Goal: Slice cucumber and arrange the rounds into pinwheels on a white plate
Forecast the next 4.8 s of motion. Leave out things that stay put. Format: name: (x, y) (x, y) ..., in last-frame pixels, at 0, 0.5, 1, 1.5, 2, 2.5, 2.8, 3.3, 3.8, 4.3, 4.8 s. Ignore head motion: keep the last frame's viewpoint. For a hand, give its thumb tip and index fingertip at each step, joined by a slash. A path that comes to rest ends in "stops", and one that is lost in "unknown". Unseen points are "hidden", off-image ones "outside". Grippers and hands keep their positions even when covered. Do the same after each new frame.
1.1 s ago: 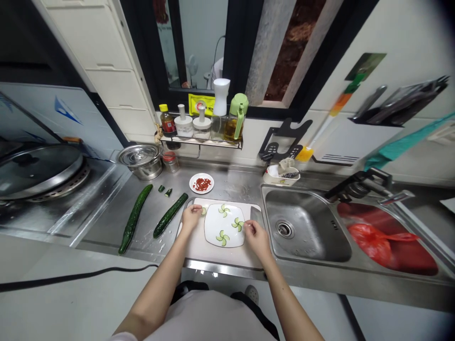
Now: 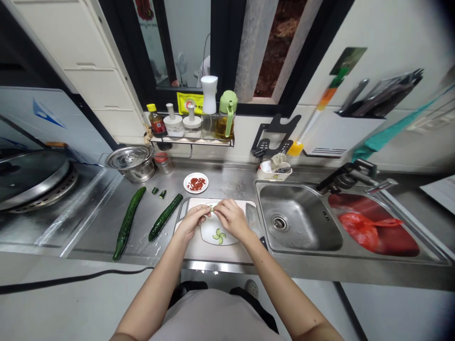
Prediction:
split cucumber slice: (212, 207) (210, 209) (210, 212) (207, 217) (206, 215) (205, 215) (206, 216) stops
left hand: (212, 207)/(211, 211) (211, 211)/(207, 206) (209, 212)/(206, 207) (203, 219)/(206, 212) (203, 217)/(207, 211) (204, 216)/(206, 214) (204, 217)/(206, 214) (204, 217)/(206, 214) (204, 217)/(206, 214) (191, 211)/(190, 206) (194, 210)/(190, 207)
right hand: (215, 211)/(212, 211) (214, 211)/(214, 215) (213, 214)/(212, 216) (209, 220)/(209, 222) (209, 218)/(209, 220) (208, 221)/(207, 220) (207, 221)/(207, 221) (207, 222)/(208, 221) (207, 222)/(208, 222) (216, 218)/(215, 217) (227, 219)/(224, 219)

